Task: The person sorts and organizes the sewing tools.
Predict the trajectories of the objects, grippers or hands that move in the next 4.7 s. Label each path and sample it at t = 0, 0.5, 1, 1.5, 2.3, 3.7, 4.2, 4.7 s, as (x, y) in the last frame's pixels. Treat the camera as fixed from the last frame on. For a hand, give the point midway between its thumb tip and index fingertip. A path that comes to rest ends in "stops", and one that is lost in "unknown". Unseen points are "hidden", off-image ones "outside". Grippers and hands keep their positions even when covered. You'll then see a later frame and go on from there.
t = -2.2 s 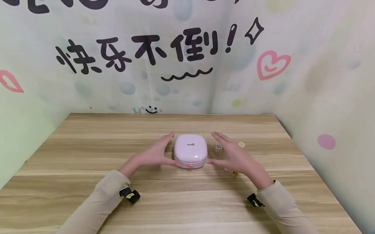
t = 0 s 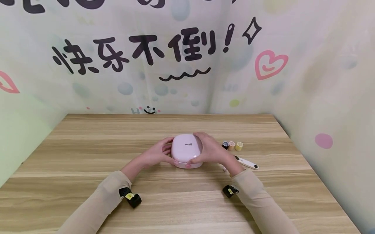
right hand: (191, 147) (192, 146) (191, 145) (190, 146) (191, 142) (196, 132) (195, 125) (195, 116)

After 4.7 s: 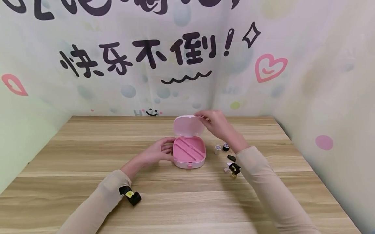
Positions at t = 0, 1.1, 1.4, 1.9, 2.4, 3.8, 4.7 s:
right hand: (197, 118) (196, 113) (196, 113) (198, 124) (193, 141) (188, 150) (189, 147)

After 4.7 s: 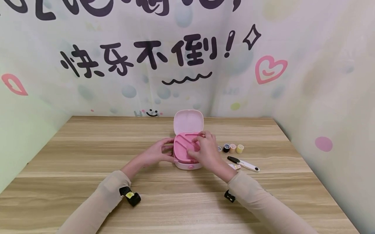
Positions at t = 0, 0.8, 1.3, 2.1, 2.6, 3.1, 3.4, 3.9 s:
pink divider tray: (188, 148) (205, 134) (218, 129) (236, 131) (248, 135) (254, 138) (259, 139) (260, 146)
right hand: (189, 147) (207, 134) (219, 129) (236, 132) (247, 135) (253, 138) (259, 139) (260, 146)

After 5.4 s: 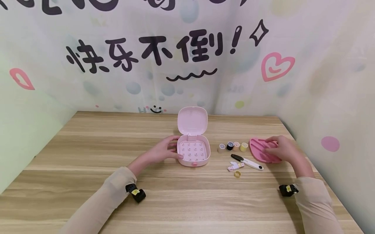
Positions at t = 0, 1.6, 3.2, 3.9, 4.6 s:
yellow thread spool: (244, 147) (244, 147) (243, 145) (243, 141) (231, 137)
right hand: (264, 146) (244, 147) (243, 143) (243, 140) (232, 135)

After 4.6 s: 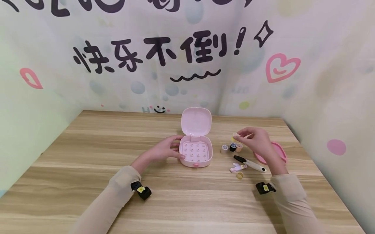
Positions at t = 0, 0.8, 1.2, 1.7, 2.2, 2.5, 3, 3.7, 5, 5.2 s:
yellow thread spool: (234, 138) (221, 135) (216, 135) (210, 136) (208, 139) (206, 140) (204, 141) stops
right hand: (235, 136) (222, 135) (217, 134) (212, 135) (209, 138) (207, 138) (205, 139) stops

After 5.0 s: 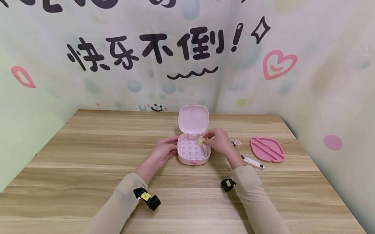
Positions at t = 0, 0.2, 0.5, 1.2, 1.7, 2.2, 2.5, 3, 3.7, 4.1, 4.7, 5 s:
right hand: (202, 140) (203, 140) (204, 139) (203, 142) (204, 141) (204, 140) (204, 140) (204, 140) (203, 141) (204, 141) (204, 138) (213, 134)

